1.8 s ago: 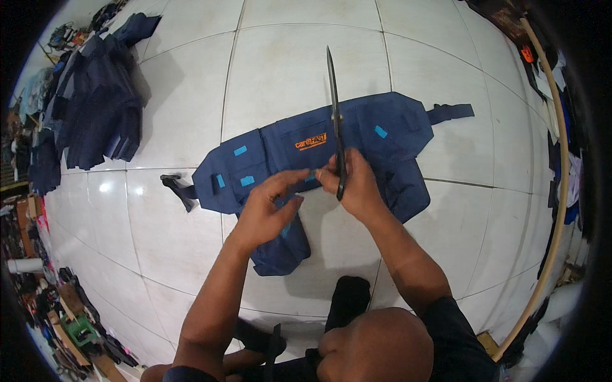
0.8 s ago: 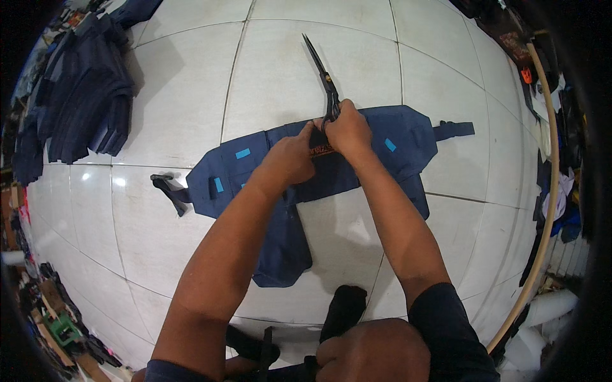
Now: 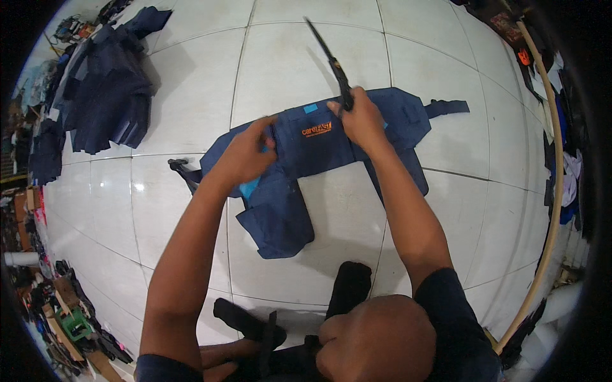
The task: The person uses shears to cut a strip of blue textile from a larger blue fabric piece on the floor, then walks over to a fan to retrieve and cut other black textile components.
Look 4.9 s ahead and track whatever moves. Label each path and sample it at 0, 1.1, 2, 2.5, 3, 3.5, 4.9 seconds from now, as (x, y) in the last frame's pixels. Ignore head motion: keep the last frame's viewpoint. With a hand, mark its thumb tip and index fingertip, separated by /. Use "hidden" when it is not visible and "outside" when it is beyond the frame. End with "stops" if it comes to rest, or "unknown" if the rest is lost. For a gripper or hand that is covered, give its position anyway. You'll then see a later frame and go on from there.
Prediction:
black tailor's shears: (336, 65) (333, 196) (328, 247) (322, 247) (327, 245) (325, 248) (281, 176)
light blue tape strip: (250, 187) (312, 265) (262, 250) (262, 254) (258, 257) (240, 252) (261, 254)
left hand: (271, 155)/(274, 124) (309, 254)/(311, 249) (259, 243)/(265, 223) (260, 248)/(267, 228) (258, 247)/(263, 228) (250, 235)/(255, 237) (267, 229)/(267, 227)
right hand: (332, 105)/(352, 101) (318, 244)/(330, 231) (349, 281)/(356, 264) (344, 280)/(353, 262) (351, 284)/(359, 258) (347, 287)/(356, 255) (281, 225)/(292, 212)

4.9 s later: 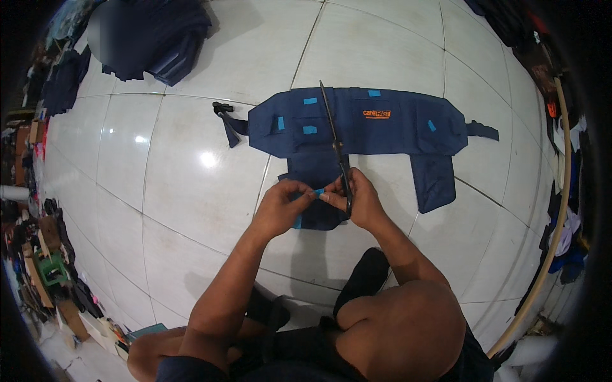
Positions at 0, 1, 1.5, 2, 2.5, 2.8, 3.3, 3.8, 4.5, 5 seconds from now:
black tailor's shears: (338, 146) (333, 137) (329, 136) (330, 126) (321, 121) (327, 121) (327, 121) (327, 120) (329, 119) (389, 192)
light blue tape strip: (297, 221) (298, 214) (293, 212) (294, 202) hidden hidden hidden hidden hidden (304, 257)
small light blue tape piece: (318, 193) (312, 185) (308, 183) (314, 168) (315, 165) stops
left hand: (312, 195)/(310, 194) (305, 189)/(301, 190) (301, 186)/(300, 190) (296, 178)/(293, 172) (306, 178)/(311, 165) (303, 185)/(313, 162) (297, 182)/(307, 163) (297, 183)/(309, 166) (298, 183)/(305, 164) (326, 231)/(326, 223)
right hand: (325, 194)/(338, 185) (315, 185)/(330, 176) (313, 184)/(327, 176) (318, 168)/(333, 164) (321, 163)/(336, 153) (322, 164)/(341, 153) (320, 162)/(340, 153) (325, 159)/(341, 150) (325, 157)/(342, 149) (369, 222)/(379, 223)

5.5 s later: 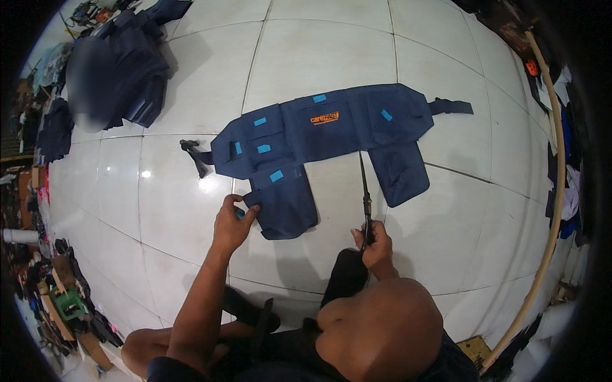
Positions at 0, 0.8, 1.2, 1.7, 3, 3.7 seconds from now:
black tailor's shears: (367, 202) (338, 202) (331, 208) (344, 248) (328, 241) (321, 182)
light blue tape strip: (239, 213) (244, 210) (289, 222) (282, 228) (276, 235) (286, 251)
left hand: (254, 210)/(240, 201) (256, 216)/(249, 194) (290, 225)/(287, 218) (280, 222)/(286, 214) (275, 232)/(284, 215) (291, 244)/(299, 221)
right hand: (353, 232)/(365, 228) (326, 237)/(340, 230) (329, 248)/(342, 238) (353, 285)/(358, 268) (347, 276)/(354, 259) (303, 229)/(315, 220)

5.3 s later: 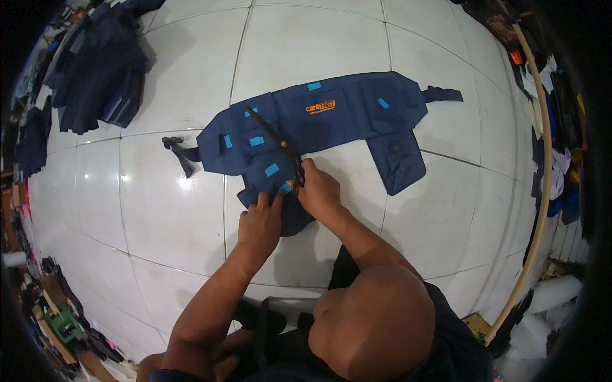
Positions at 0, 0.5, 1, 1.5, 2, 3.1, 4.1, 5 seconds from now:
black tailor's shears: (282, 144) (278, 146) (286, 151) (420, 167) (364, 181) (378, 191) (432, 201) (481, 372)
light blue tape strip: hidden hidden hidden hidden (345, 241) (346, 226) (391, 239) outside
left hand: (271, 218)/(277, 195) (267, 224)/(278, 191) (262, 219)/(274, 190) (259, 216)/(268, 187) (345, 236)/(348, 200) (339, 229)/(334, 215) (318, 251)/(314, 227) outside
right hand: (295, 184)/(305, 171) (290, 184)/(303, 173) (297, 183)/(309, 176) (392, 194)/(403, 192) (347, 225)/(358, 215) (358, 226)/(368, 212) (397, 241)/(411, 234) outside

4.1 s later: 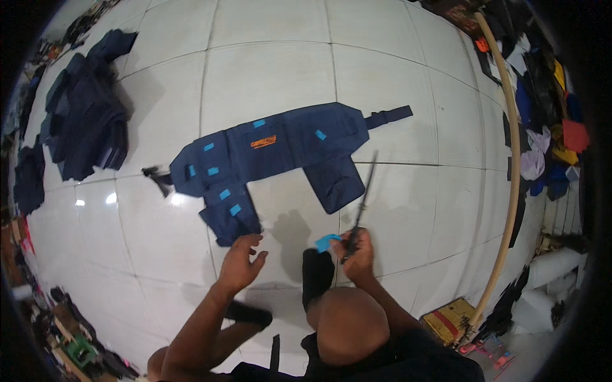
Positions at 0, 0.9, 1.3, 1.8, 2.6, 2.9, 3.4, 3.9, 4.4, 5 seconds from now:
black tailor's shears: (362, 207) outside hidden hidden outside outside hidden hidden hidden hidden
light blue tape strip: (326, 243) outside outside outside hidden hidden hidden hidden hidden hidden
left hand: (264, 256)/(259, 238) outside outside outside outside outside outside outside outside outside
right hand: (331, 244)/(344, 237) outside/(425, 381) outside outside (463, 381)/outside (466, 380)/outside outside outside (537, 318)/(540, 315) unknown

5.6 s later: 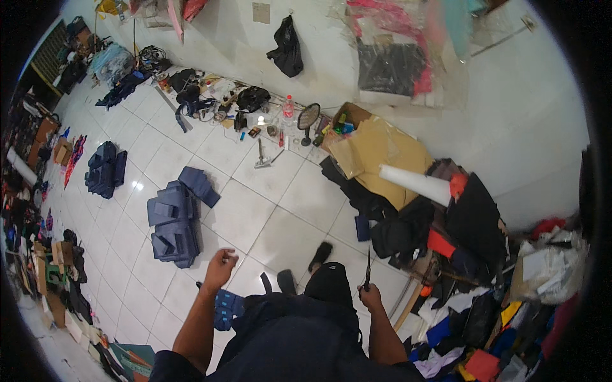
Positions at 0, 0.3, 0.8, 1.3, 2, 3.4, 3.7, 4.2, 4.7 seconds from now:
black tailor's shears: (368, 270) (339, 195) (308, 166) (308, 162) (307, 164) (307, 164) (307, 164) (307, 164) hidden
bundle of navy fabric strips: (191, 106) (191, 106) (191, 106) (191, 106) (191, 106) (189, 110) (193, 100) (182, 62) (133, 60)
left hand: (236, 260)/(232, 256) (243, 289)/(239, 292) (317, 261)/(304, 269) (323, 256)/(313, 265) (292, 256)/(291, 263) (206, 175)/(210, 178) (225, 184)/(229, 183) (210, 176)/(215, 180) (187, 224)/(189, 228)
right hand: (358, 287)/(362, 291) (343, 219)/(349, 218) (317, 184)/(322, 180) (318, 178)/(322, 174) (292, 221)/(294, 217) (186, 107)/(192, 100) (187, 97)/(191, 92) (173, 59)/(178, 53) (122, 35)/(124, 33)

